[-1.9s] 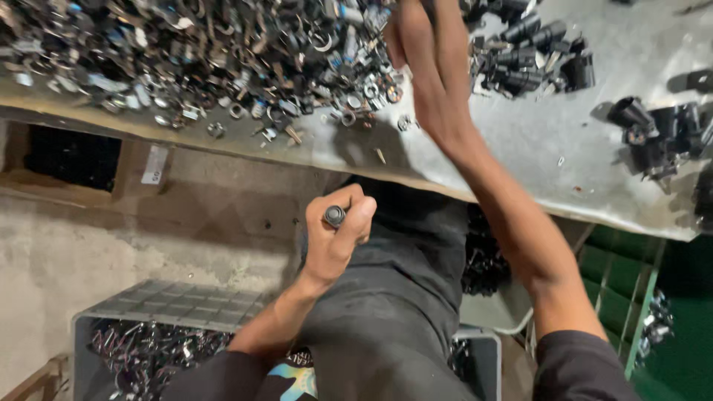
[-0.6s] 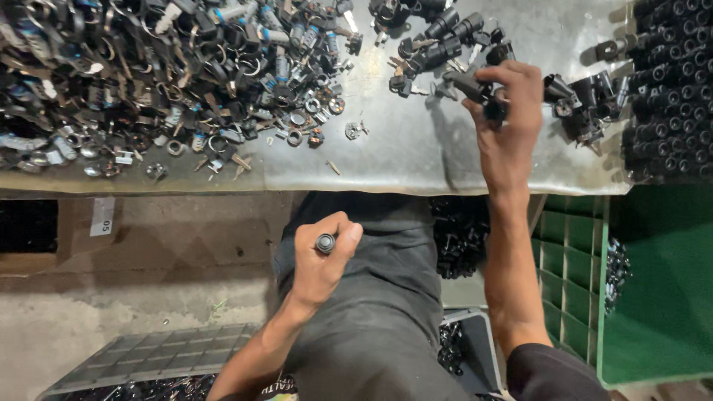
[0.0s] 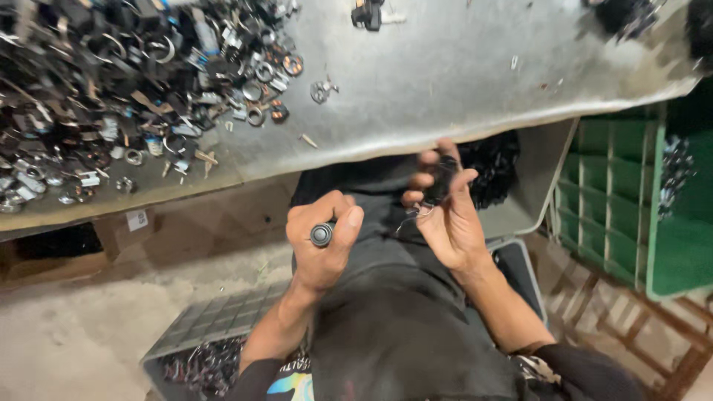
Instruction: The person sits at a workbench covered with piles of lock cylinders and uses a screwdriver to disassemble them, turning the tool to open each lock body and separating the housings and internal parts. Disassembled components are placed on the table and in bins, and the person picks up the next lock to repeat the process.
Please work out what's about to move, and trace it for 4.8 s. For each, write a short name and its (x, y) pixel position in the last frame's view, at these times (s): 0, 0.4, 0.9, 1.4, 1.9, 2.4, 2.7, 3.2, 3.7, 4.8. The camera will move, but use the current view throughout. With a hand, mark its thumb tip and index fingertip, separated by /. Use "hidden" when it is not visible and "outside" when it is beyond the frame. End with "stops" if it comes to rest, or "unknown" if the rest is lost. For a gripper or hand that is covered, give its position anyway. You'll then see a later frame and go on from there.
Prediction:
grey-handled screwdriver: (322, 234) (316, 258) (321, 266) (324, 258) (324, 254) (317, 254) (320, 250) (317, 243) (321, 241) (344, 231)
black lock housing: (446, 173) (434, 218) (421, 238) (419, 242) (420, 248) (422, 252) (426, 249) (424, 246) (423, 247) (455, 258)
black lock barrel: (436, 189) (415, 212) (403, 233) (405, 238) (410, 244) (413, 248) (416, 243) (417, 240) (418, 239) hidden
left hand: (357, 208)/(337, 232) (354, 235)/(343, 254) (353, 256)/(354, 268) (356, 246)/(360, 263) (356, 240)/(361, 256) (347, 237)/(356, 258) (349, 231)/(355, 253) (341, 224)/(355, 243) (348, 218)/(356, 243) (368, 222)/(375, 247)
right hand: (475, 174)/(445, 142) (408, 229)/(401, 198) (385, 242)/(384, 215) (385, 245)/(385, 224) (386, 248)/(391, 226) (390, 251)/(391, 233) (393, 248)/(397, 227) (391, 255)/(399, 223) (394, 243)/(403, 223) (424, 270)/(421, 249)

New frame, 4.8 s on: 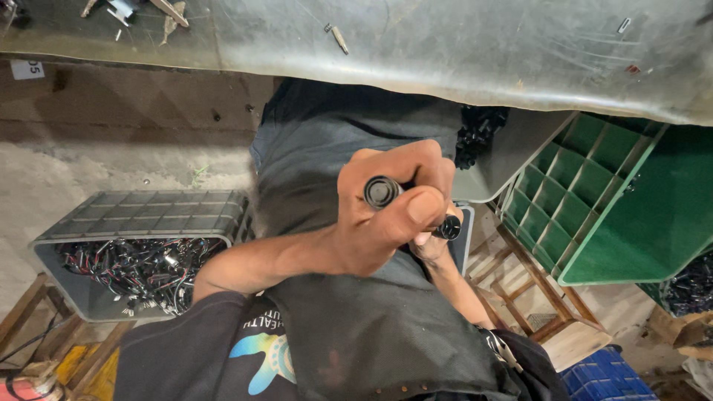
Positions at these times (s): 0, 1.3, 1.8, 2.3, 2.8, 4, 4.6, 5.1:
grey-handled screwdriver: (382, 193) (198, 172) (171, 160) (179, 153) (318, 133) (344, 172) (291, 213) (331, 249)
black lock housing: (449, 227) outside hidden hidden (507, 187) hidden hidden hidden
black lock barrel: hidden outside (487, 1) (496, 115) (500, 166) hidden hidden hidden
black lock barrel: hidden outside outside outside hidden outside (456, 177) (412, 191)
left hand: (430, 194)/(415, 221) (225, 155)/(250, 183) (200, 139)/(220, 175) (205, 134)/(223, 171) (363, 128)/(338, 158) (385, 165)/(356, 192) (340, 211)/(324, 221) (378, 271)/(366, 248)
right hand: (413, 233)/(413, 207) outside unknown

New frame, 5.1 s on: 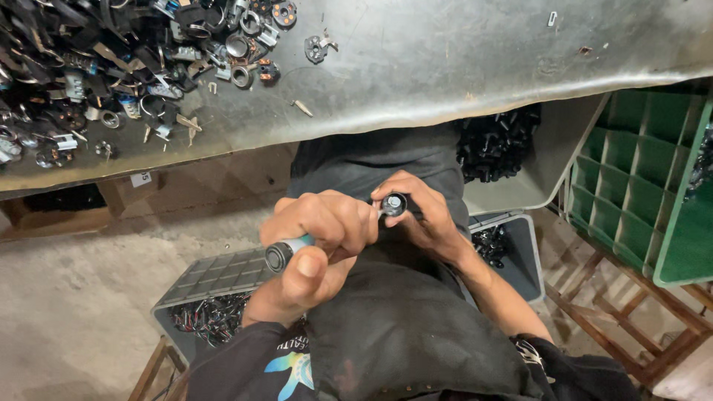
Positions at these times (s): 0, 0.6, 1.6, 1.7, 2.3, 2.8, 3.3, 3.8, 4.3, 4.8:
grey-handled screwdriver: (287, 252) (293, 245) (333, 209) (333, 209) (343, 190) (349, 210) (175, 230) (203, 235) (260, 208) (250, 214)
black lock barrel: (393, 204) (402, 204) (405, 209) (406, 210) hidden hidden outside outside outside (498, 83)
black lock barrel: outside outside outside outside outside outside outside outside outside (460, 19)
left hand: (308, 259)/(331, 252) (318, 249)/(330, 243) (359, 202)/(364, 216) (356, 202)/(364, 215) (377, 174)/(370, 209) (380, 197)/(381, 217) (192, 207)/(222, 224) (219, 214)/(238, 234) (288, 190)/(291, 216) (275, 193)/(283, 216)
right hand: (384, 216)/(379, 192) (391, 220)/(392, 190) (409, 225)/(390, 196) (409, 226)/(389, 197) (404, 236)/(391, 213) (412, 232)/(397, 201) outside outside outside (465, 38)/outside

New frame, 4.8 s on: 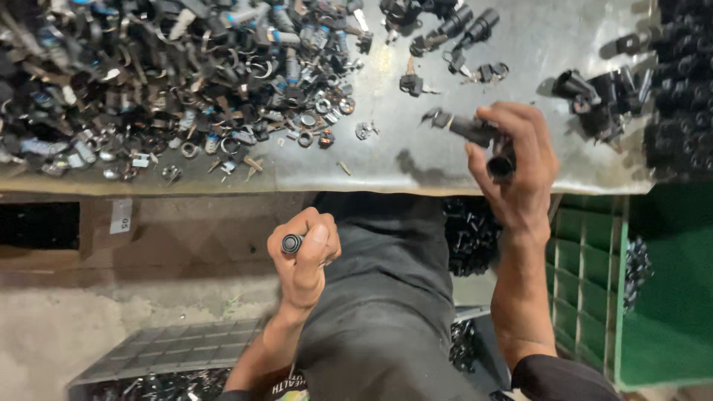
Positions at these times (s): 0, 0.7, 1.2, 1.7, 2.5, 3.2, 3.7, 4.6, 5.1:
grey-handled screwdriver: (292, 244) (318, 241) (355, 271) (388, 259) (368, 236) (344, 207) (323, 241) (426, 236) (400, 227)
black lock barrel: (471, 130) (527, 239) (428, 268) (413, 284) (408, 270) (398, 243) (413, 228) (443, 219) (436, 215)
left hand: (320, 227)/(316, 251) (347, 230)/(340, 252) (376, 283)/(368, 288) (417, 259)/(403, 273) (397, 228)/(390, 250) (368, 199)/(362, 227) (356, 230)/(347, 250) (448, 231)/(444, 217) (431, 215)/(419, 210)
right hand: (470, 144)/(488, 112) (528, 244)/(553, 232) (426, 279)/(420, 249) (408, 285)/(408, 267) (408, 269)/(403, 249) (398, 249)/(386, 227) (413, 236)/(402, 215) (433, 229)/(440, 198) (457, 222)/(433, 209)

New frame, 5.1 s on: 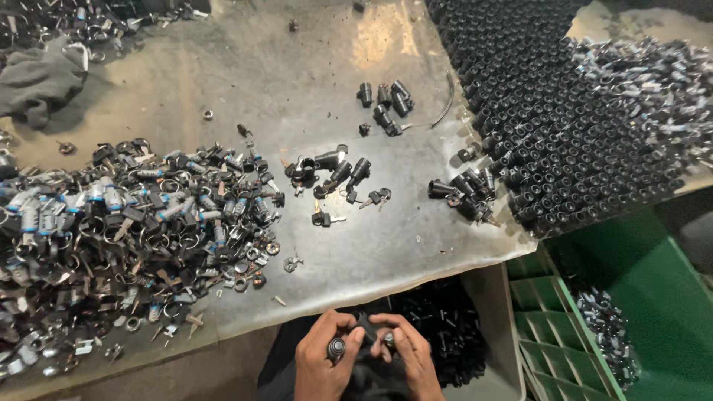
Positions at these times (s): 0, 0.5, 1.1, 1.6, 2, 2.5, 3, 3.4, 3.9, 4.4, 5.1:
grey-handled screwdriver: (335, 349) (359, 350) (354, 373) (365, 361) (373, 353) (344, 369) (344, 372) (359, 370) (354, 373) (347, 374) (341, 376)
black lock barrel: (365, 327) (373, 338) (372, 357) hidden hidden hidden hidden hidden hidden hidden hidden
silver lock cylinder: (389, 339) (420, 334) (432, 326) (478, 348) (441, 310) (165, 174) hidden hidden hidden hidden hidden
black lock barrel with key: (329, 159) (329, 159) (329, 159) (329, 159) (329, 159) (329, 159) hidden hidden hidden (269, 176) (284, 176)
left hand: (360, 329)/(349, 327) (384, 343)/(367, 338) (382, 363)/(367, 357) (418, 347)/(409, 327) (384, 359)/(380, 341) (360, 365)/(351, 358) (357, 370)/(348, 364) (372, 371)/(360, 366) (365, 374)/(352, 367) (357, 375)/(348, 366) (353, 376)/(343, 370)
right hand: (397, 328)/(376, 321) (426, 325)/(408, 321) (426, 330)/(428, 309) (469, 349)/(482, 331) (433, 312)/(438, 289) (158, 186)/(134, 159) (255, 144)/(253, 127) (310, 183)/(297, 169) (301, 189)/(275, 155) (246, 193)/(234, 176) (337, 169)/(328, 175)

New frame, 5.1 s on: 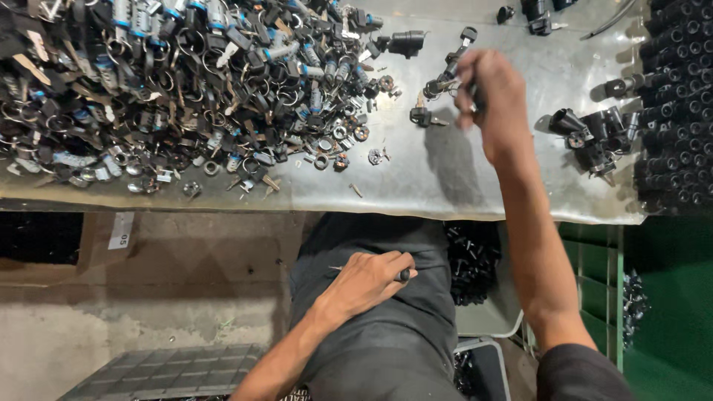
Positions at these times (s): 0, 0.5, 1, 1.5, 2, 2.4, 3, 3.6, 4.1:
grey-handled screwdriver: (401, 274) (415, 276) (401, 267) (386, 265) (312, 231) (350, 239) (415, 271) (446, 300) (430, 275)
black-headed keys on a ring: (421, 115) (381, 83) (316, 36) hidden hidden hidden hidden hidden hidden
black lock barrel with key: (404, 43) (404, 43) (404, 43) (405, 39) (406, 35) (453, 160) (450, 254) (492, 310) outside
left hand: (413, 278)/(403, 269) (421, 283)/(415, 270) (407, 273)/(403, 260) (399, 267)/(392, 258) (335, 213)/(327, 209) (379, 219)/(376, 202) (436, 273)/(433, 252) (462, 309)/(461, 293) (443, 280)/(443, 268)
right hand: (489, 51)/(465, 57) (378, 96)/(388, 66) (318, 45)/(314, 12) (393, 30)/outside (409, 54)/(417, 23) (428, 170)/(440, 141) (450, 257)/(454, 244) (480, 304)/(480, 293) outside

